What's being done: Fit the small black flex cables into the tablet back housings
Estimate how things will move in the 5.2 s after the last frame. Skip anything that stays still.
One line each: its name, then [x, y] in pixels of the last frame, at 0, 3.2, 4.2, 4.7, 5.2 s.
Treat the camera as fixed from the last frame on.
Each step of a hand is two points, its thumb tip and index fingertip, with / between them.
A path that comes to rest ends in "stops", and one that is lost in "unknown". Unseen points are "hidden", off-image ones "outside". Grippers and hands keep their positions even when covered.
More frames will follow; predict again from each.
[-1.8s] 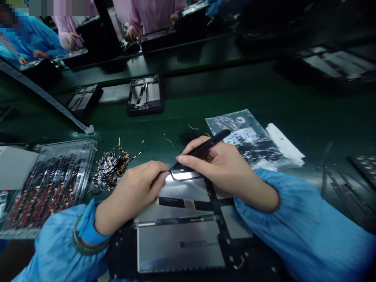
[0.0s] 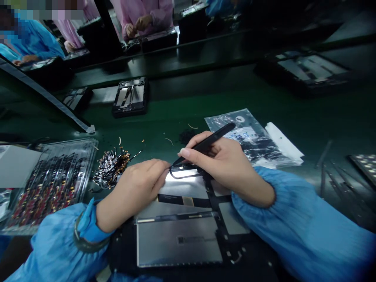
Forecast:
black tweezers: [204, 143] hidden [335, 177] [333, 180] [340, 184]
black tablet back housing: [130, 96] hidden hidden [177, 218] hidden
right hand: [180, 152]/[185, 153] [188, 85]/[191, 90] [298, 167]/[302, 165] [295, 168]/[298, 166] [296, 170]/[294, 170]

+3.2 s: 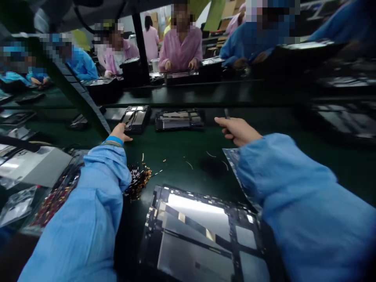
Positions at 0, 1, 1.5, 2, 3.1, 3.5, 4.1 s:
black tweezers: hidden [367, 231] [365, 233] [373, 237] [242, 201] [261, 192] [245, 188]
black tablet back housing: hidden hidden [201, 245] hidden [213, 258] stops
right hand: [215, 120]/[217, 125] [326, 213]/[329, 212] [323, 214]/[324, 212] [326, 215]/[323, 215] [229, 199]/[230, 203] [236, 189]/[240, 190] [218, 189]/[223, 191]

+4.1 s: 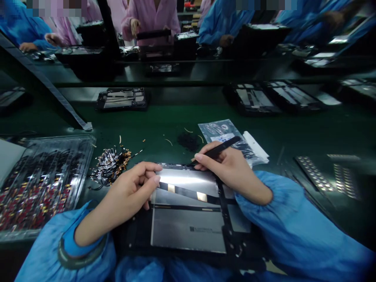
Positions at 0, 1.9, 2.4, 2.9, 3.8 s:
black tweezers: [216, 150] hidden [258, 144] [219, 154] [218, 154]
small black flex cable: hidden hidden hidden [50, 186] [116, 154]
left hand: [162, 176]/[162, 171] [76, 189]/[65, 187] [54, 179]/[54, 187] [55, 176]/[54, 176] [118, 166]/[126, 165]

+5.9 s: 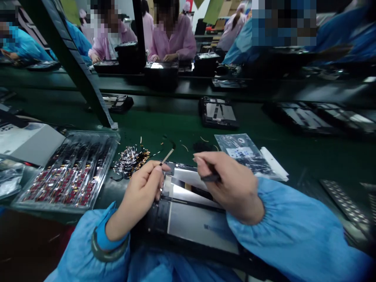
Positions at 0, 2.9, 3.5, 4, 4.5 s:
small black flex cable: [168, 155] [207, 172] [212, 176] stops
left hand: [163, 168]/[171, 172] [151, 169]/[162, 153] [191, 178]/[208, 177] stops
right hand: [195, 166]/[189, 163] [221, 183]/[213, 175] [244, 186]/[224, 182] [243, 186]/[228, 180] [241, 186]/[226, 180]

